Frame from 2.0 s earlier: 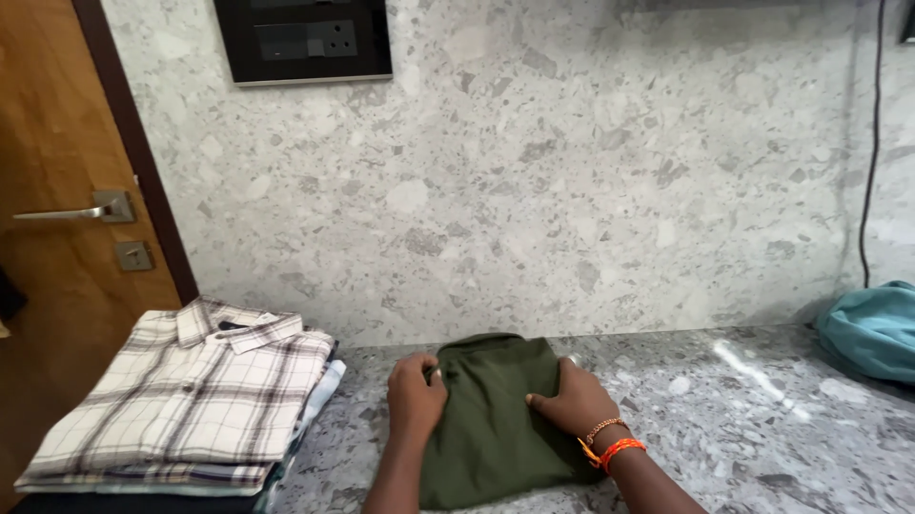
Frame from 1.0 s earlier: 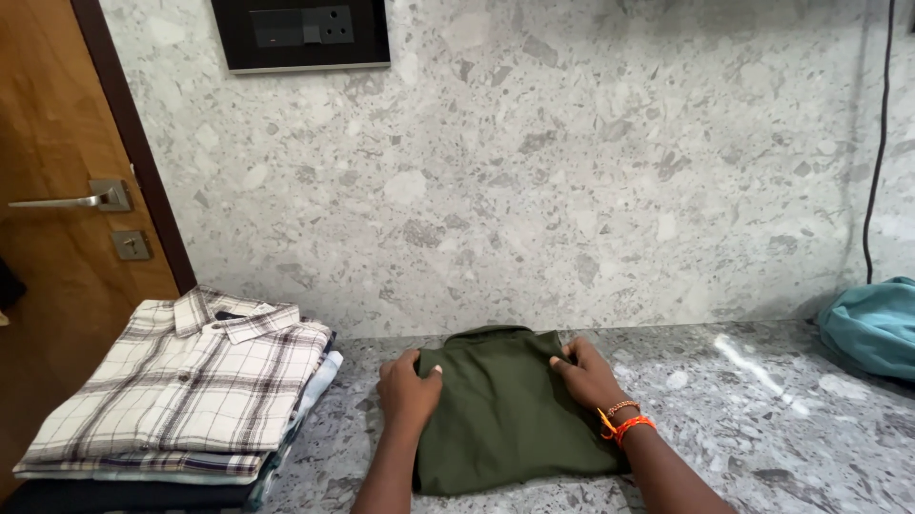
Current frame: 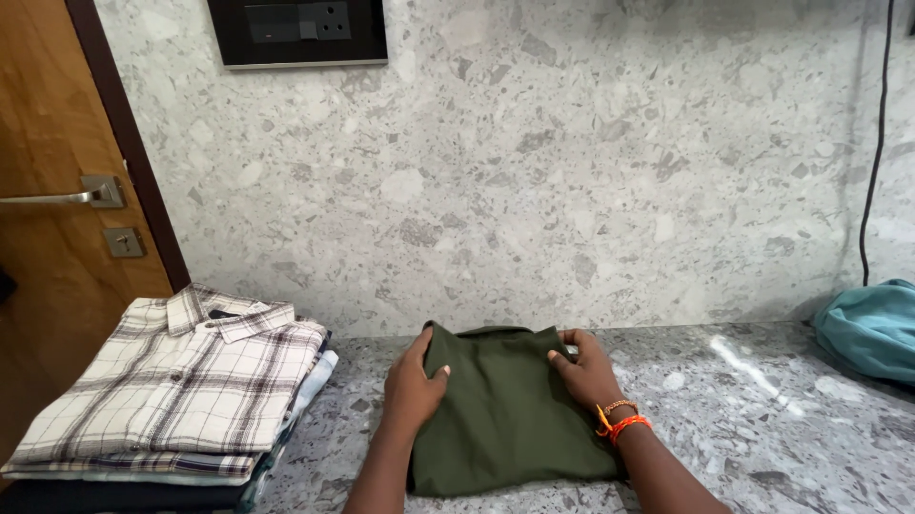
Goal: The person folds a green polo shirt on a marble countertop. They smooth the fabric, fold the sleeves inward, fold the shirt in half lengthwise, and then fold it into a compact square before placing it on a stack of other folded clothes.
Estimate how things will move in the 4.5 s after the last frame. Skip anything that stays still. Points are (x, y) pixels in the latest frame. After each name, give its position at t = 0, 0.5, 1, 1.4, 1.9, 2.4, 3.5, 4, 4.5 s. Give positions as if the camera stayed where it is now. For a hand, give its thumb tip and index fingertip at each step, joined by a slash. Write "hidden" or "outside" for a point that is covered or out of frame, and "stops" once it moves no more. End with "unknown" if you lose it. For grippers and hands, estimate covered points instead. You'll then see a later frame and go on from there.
green polo shirt: (505, 414) (508, 410) (513, 420) (518, 412) (509, 410) (498, 396) stops
left hand: (446, 370)/(427, 330) (440, 366)/(417, 333) (436, 376)/(399, 343) (441, 371)/(417, 351) (435, 377)/(412, 348) (445, 387)/(415, 347) (495, 388)/(479, 352) (485, 382)/(449, 356) (482, 372)/(460, 341)
right hand: (552, 352)/(557, 340) (568, 335)/(571, 332) (555, 360)/(588, 330) (574, 356)/(612, 323) (540, 370)/(571, 333) (457, 406)/(478, 365) (502, 400)/(512, 356) (527, 385)/(551, 351) (496, 375)/(517, 336)

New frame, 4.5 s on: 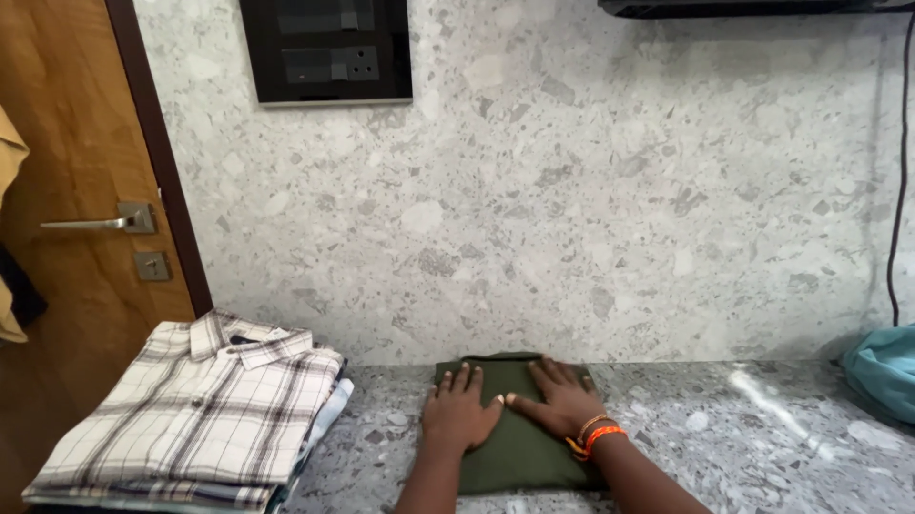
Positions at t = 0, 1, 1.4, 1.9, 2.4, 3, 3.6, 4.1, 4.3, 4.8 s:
green polo shirt: (519, 423) (519, 423) (519, 423) (519, 423) (519, 423) (519, 423) (547, 423) (549, 428) (544, 427) (569, 380)
left hand: (498, 399)/(476, 367) (478, 403)/(435, 379) (505, 399)/(487, 370) (482, 417)/(431, 390) (499, 420)/(479, 385) (479, 420)/(443, 398) (481, 433)/(465, 430) (520, 451)/(497, 416) (517, 446)/(497, 415) (497, 409)/(489, 402)
right hand: (513, 403)/(534, 362) (528, 407)/(560, 374) (507, 416)/(504, 382) (557, 432)/(597, 394) (496, 465)/(504, 414) (494, 479)/(507, 407) (539, 469)/(514, 451) (586, 424)/(643, 413) (583, 423)/(614, 420) (587, 334)/(582, 311)

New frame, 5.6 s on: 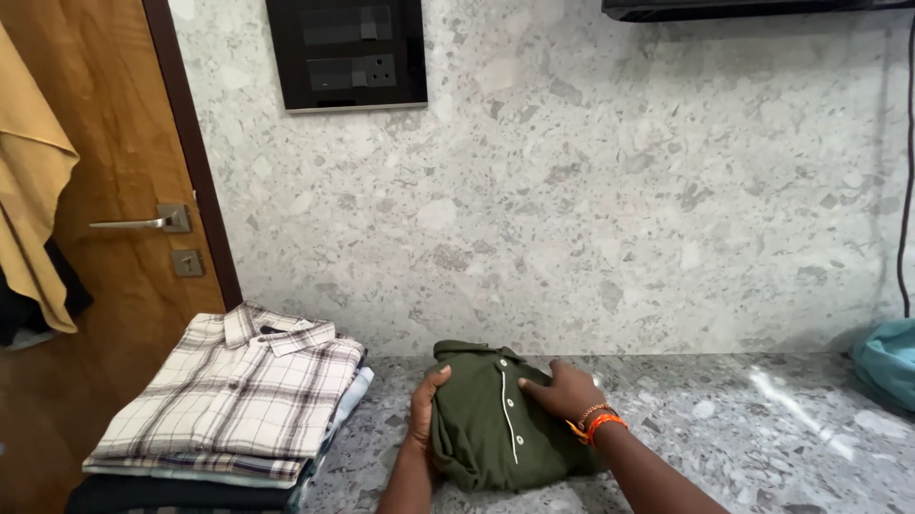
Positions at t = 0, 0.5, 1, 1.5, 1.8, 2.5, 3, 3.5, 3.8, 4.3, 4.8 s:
green polo shirt: (506, 418) (527, 407) (538, 414) (530, 419) (529, 417) (530, 417) (530, 417) (530, 417) (530, 417) (530, 417) (518, 423)
left hand: (443, 369)/(466, 368) (451, 359)/(473, 358) (475, 395)/(452, 348) (473, 394)/(448, 389) (458, 377)/(444, 384) (507, 404)/(481, 372) (481, 396)/(447, 388) (468, 399)/(446, 397) (466, 400)/(444, 397) (467, 404)/(447, 396) (454, 399)/(433, 401)
right hand: (522, 383)/(551, 378) (561, 361)/(550, 345) (583, 384)/(580, 343) (568, 390)/(573, 359) (574, 390)/(579, 363) (532, 405)/(547, 368) (573, 385)/(602, 373) (592, 373)/(602, 366) (584, 394)/(607, 395) (592, 388)/(603, 372) (576, 390)/(588, 394)

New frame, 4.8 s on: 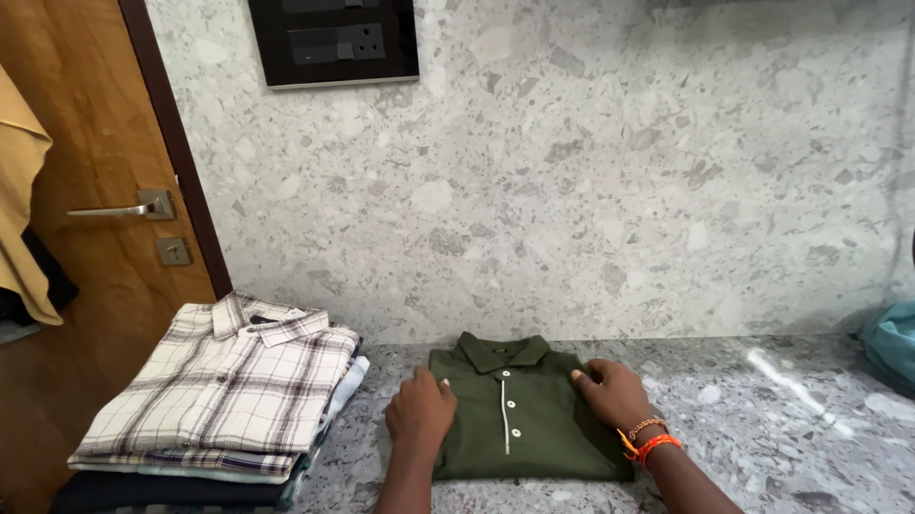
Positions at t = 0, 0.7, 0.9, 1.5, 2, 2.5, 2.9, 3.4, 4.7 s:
green polo shirt: (515, 410) (439, 418) (430, 415) (433, 410) (436, 410) (433, 408) (432, 412) (428, 412) (446, 419)
left hand: (449, 386)/(428, 388) (479, 392)/(440, 371) (474, 395)/(434, 367) (525, 408)/(496, 405) (522, 393)/(517, 393) (515, 412)/(505, 386) (514, 423)/(512, 390) (516, 428)/(499, 392) (417, 396)/(384, 399)
right hand: (574, 375)/(586, 378) (514, 412)/(507, 383) (510, 424)/(494, 373) (529, 414)/(525, 405) (517, 409)/(521, 406) (526, 406)/(520, 377) (530, 381)/(519, 362) (512, 365)/(531, 361) (488, 380)/(491, 380)

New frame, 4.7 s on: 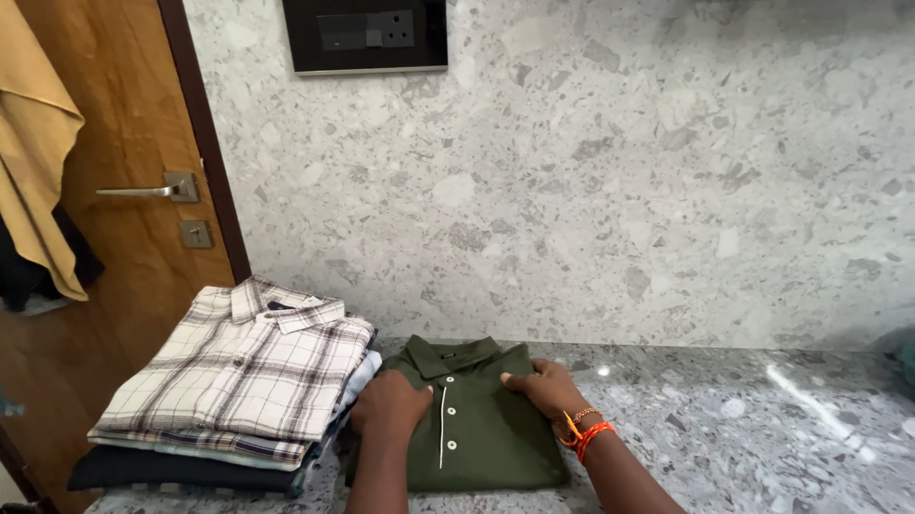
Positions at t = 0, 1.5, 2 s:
green polo shirt: (460, 414) (419, 409) (329, 350)
left hand: (432, 390)/(399, 391) (398, 365)/(371, 348) (280, 284)/(274, 265)
right hand: (503, 378)/(506, 378) (438, 361)/(441, 376) (375, 324)/(381, 295)

